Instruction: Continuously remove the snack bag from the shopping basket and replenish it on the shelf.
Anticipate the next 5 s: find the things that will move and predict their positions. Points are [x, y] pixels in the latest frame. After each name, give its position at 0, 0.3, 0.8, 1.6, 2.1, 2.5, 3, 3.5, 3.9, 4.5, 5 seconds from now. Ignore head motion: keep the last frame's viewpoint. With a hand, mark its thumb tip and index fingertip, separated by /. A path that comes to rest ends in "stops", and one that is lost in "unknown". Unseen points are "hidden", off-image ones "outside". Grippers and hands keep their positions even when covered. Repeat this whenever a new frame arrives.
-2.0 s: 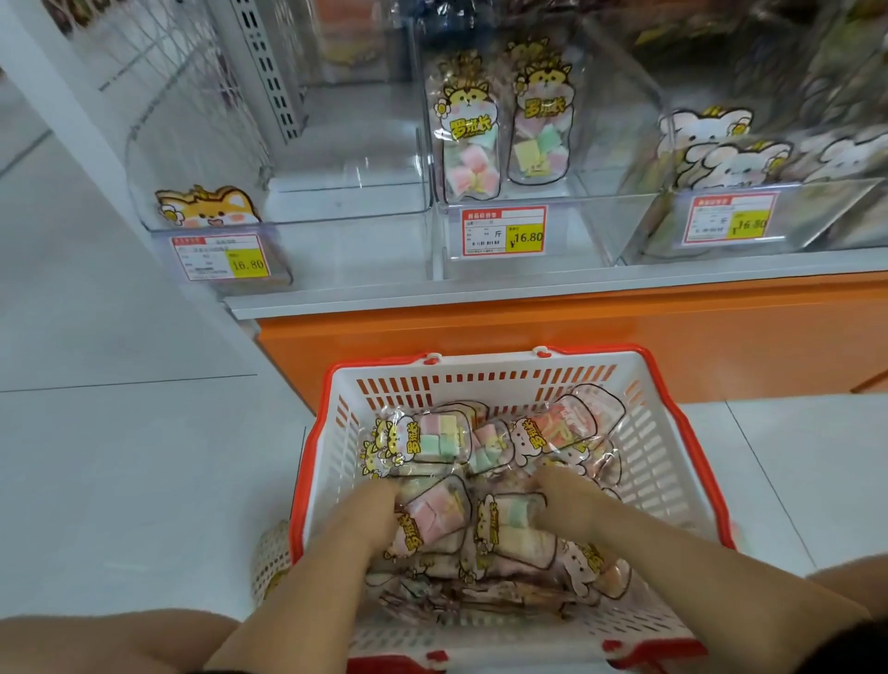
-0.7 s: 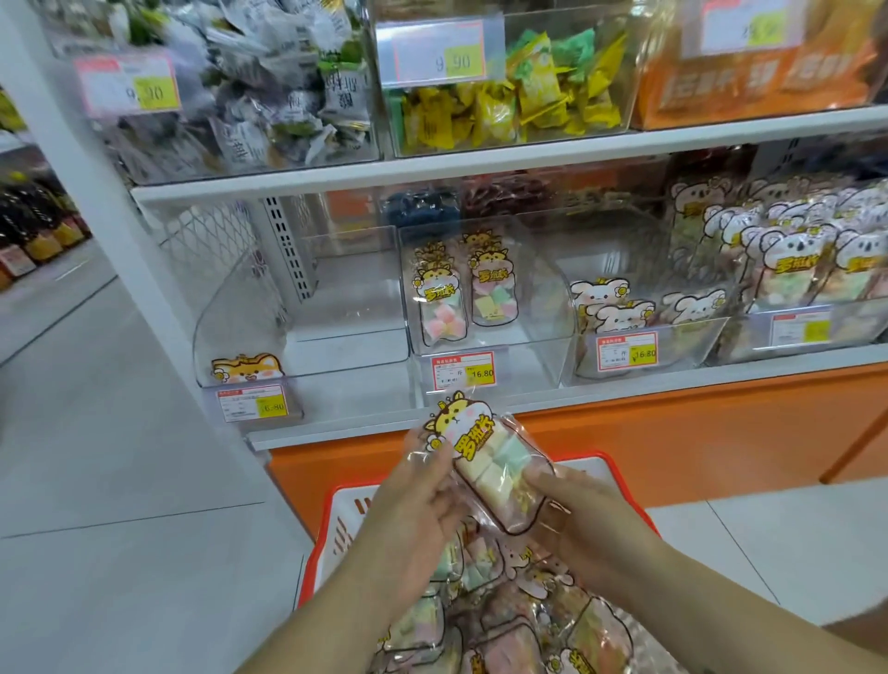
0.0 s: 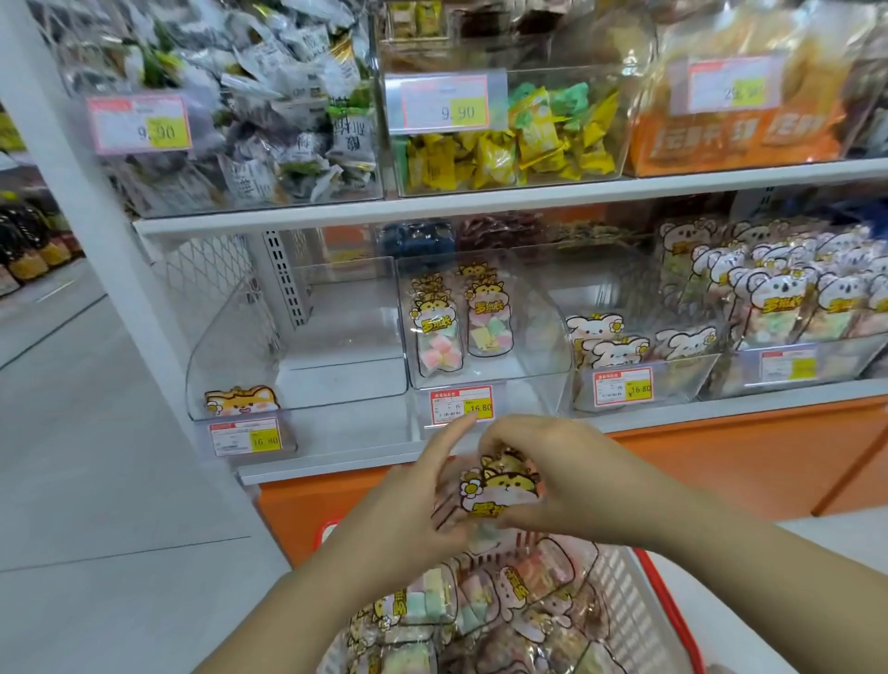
green and yellow marshmallow bag with giraffe top: [497, 493] [475, 378] [487, 323] [490, 330] [495, 329] [492, 321] stops
bunch of candy bags with white rabbit tops: hidden hidden hidden hidden hidden hidden hidden [525, 653] [528, 619] [439, 609] [432, 618]
left hand: [498, 524]/[480, 405] [471, 399]/[445, 309] [431, 365]/[433, 327] [431, 365]/[435, 330] [431, 364]/[436, 329] [429, 390]/[442, 365] outside/[457, 654] outside [518, 673]/[511, 645] [436, 602]/[441, 613] [431, 635]/[437, 640]
right hand: [487, 524]/[474, 459] [482, 409]/[477, 357] [504, 323]/[494, 296] [514, 330]/[492, 298] [513, 354]/[493, 338] [486, 405]/[476, 389] [564, 644]/[561, 641] outside/[562, 660] [536, 593]/[546, 602] [547, 598]/[511, 550] [535, 619]/[533, 589]

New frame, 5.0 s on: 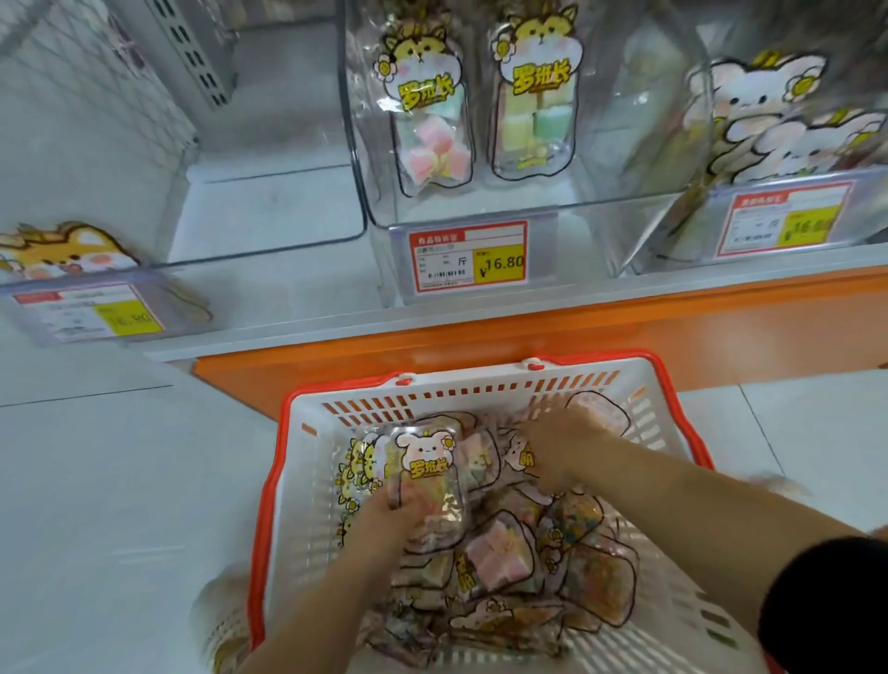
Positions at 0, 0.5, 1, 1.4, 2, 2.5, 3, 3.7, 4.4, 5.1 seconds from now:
bunch of candy bags with white rabbit tops: [429, 486] [492, 475] [589, 445] [724, 305] outside outside [809, 119] [840, 98] [835, 112] outside
left hand: [427, 502]/[434, 510] [492, 489]/[499, 480] [600, 420]/[548, 377] [663, 367]/[644, 266] outside [804, 52]/outside [805, 69]/[788, 30] [747, 94]/[718, 60] [771, 115]/[747, 79] [567, 390]/[578, 349]
right hand: [544, 483]/[543, 446] [519, 451]/[537, 411] [588, 426]/[554, 365] [809, 317]/[770, 155] outside outside [881, 65]/[825, 72] [864, 60]/[798, 12] [837, 88]/[780, 52] [640, 383]/[618, 361]

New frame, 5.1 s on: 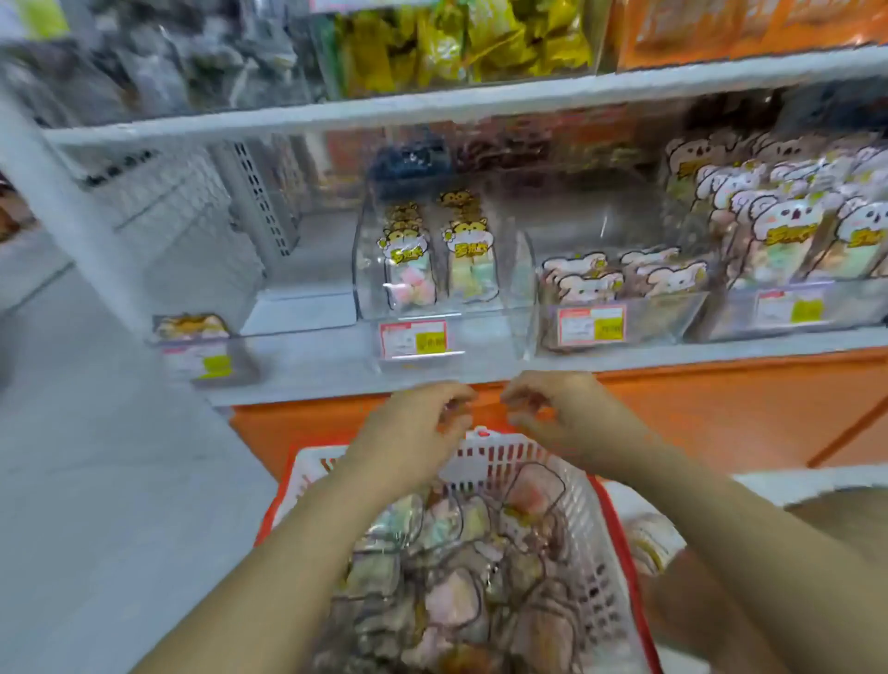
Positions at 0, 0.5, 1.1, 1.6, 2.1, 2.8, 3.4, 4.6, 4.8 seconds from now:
bunch of colorful candy bags with orange fox tops: hidden [517, 578] [522, 589] [514, 580] [466, 509] [361, 510] [366, 518] [302, 513] [304, 515]
left hand: [467, 423]/[477, 401] [441, 655]/[439, 606] [441, 653]/[443, 633] [434, 653]/[443, 628] [457, 563]/[444, 546] [331, 500]/[349, 496] [351, 505]/[369, 498] [310, 514]/[300, 493] [311, 518]/[303, 494]
right hand: [511, 420]/[500, 407] [532, 568]/[537, 557] [524, 593]/[549, 606] [542, 600]/[551, 590] [495, 539]/[513, 538] [452, 579]/[454, 582] [462, 543]/[433, 523] [400, 560]/[405, 549] [382, 607]/[400, 578]

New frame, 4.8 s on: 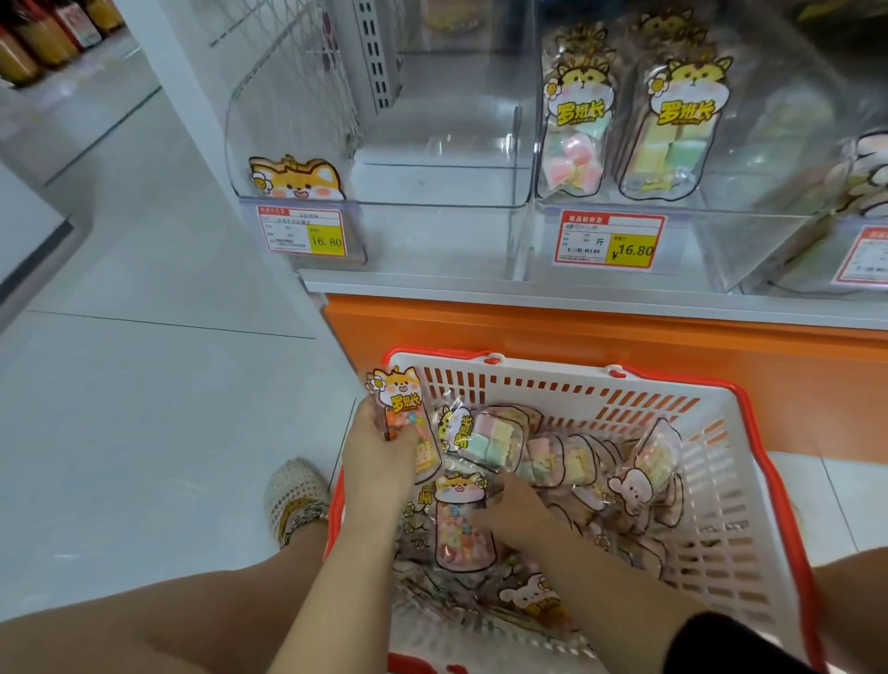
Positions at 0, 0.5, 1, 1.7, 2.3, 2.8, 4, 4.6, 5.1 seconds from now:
bunch of colorful candy bags with orange fox tops: [405, 422] [408, 419] [498, 399] [458, 272] [369, 19] [337, 161] [296, 161] stops
left hand: [413, 428]/[406, 400] [414, 423]/[410, 394] [507, 404]/[504, 376] [489, 289]/[464, 251] [326, 123]/[272, 34] [312, 221]/[295, 154] [317, 256]/[279, 167] [301, 251]/[279, 171] [457, 480]/[458, 456]
right hand: [471, 524]/[487, 496] [466, 525]/[479, 484] [509, 440]/[505, 372] [444, 245]/[550, 116] [367, 76]/outside [335, 196]/[334, 168] [290, 145]/[295, 140] [290, 155]/[297, 108] [515, 503]/[511, 482]

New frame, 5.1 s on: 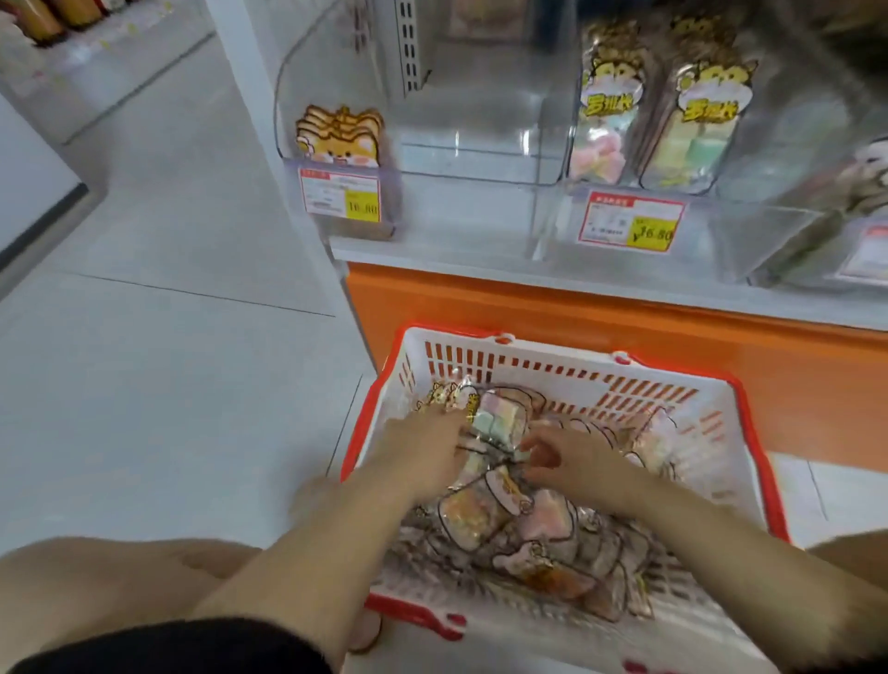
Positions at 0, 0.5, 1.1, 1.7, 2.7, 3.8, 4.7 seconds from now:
colorful candy bag with orange fox top: [481, 507] [498, 502] [478, 452] [479, 423] [561, 392] [830, 69] [773, 123]
red-orange candy bag with white rabbit top: [544, 573] [534, 570] [570, 456] [592, 420] [657, 384] outside [850, 166]
left hand: [465, 449]/[467, 428] [500, 557]/[483, 479] [487, 446]/[463, 419] [468, 401]/[474, 413] [560, 370]/[575, 324] [830, 70]/[866, 25] [789, 116]/[811, 82]
right hand: [519, 475]/[516, 456] [552, 591]/[562, 580] [591, 450]/[595, 461] [614, 410]/[613, 417] [682, 370]/[674, 373] outside [853, 162]/[834, 163]

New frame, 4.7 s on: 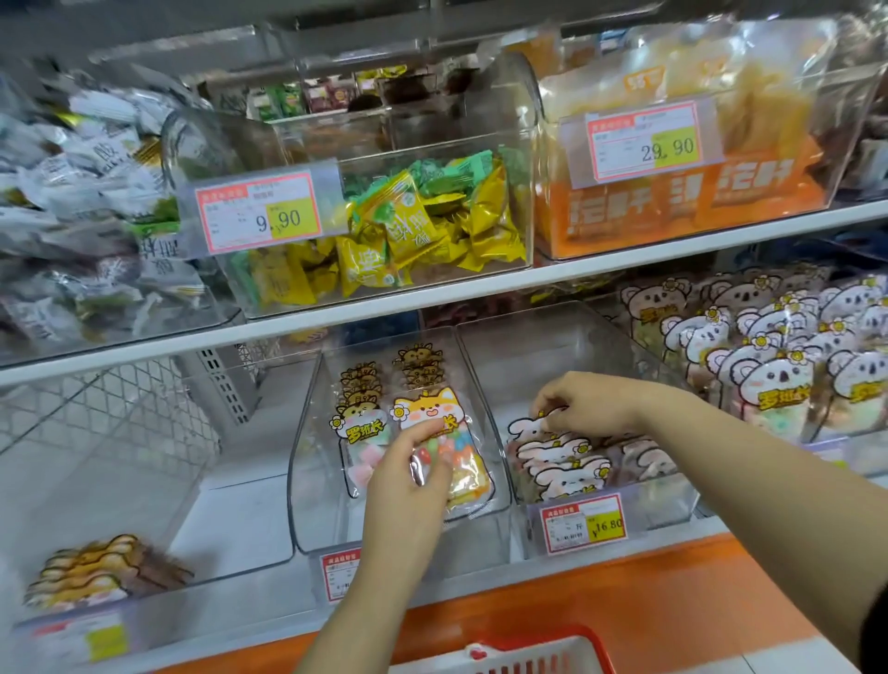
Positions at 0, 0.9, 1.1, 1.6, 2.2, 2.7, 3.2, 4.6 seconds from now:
colorful candy bag with orange fox top: [444, 452] [266, 525] [184, 502] [218, 579] [203, 584] [187, 573] stops
left hand: [450, 446]/[453, 422] [245, 571]/[202, 482] [111, 633]/[125, 575] [129, 671]/[108, 569] [135, 671]/[107, 570] outside/[185, 669] outside outside
right hand: [540, 429]/[534, 428] [257, 498]/[267, 479] [170, 477]/[177, 466] [217, 546]/[199, 553] [185, 563]/[178, 559] [194, 656]/[181, 652] outside outside

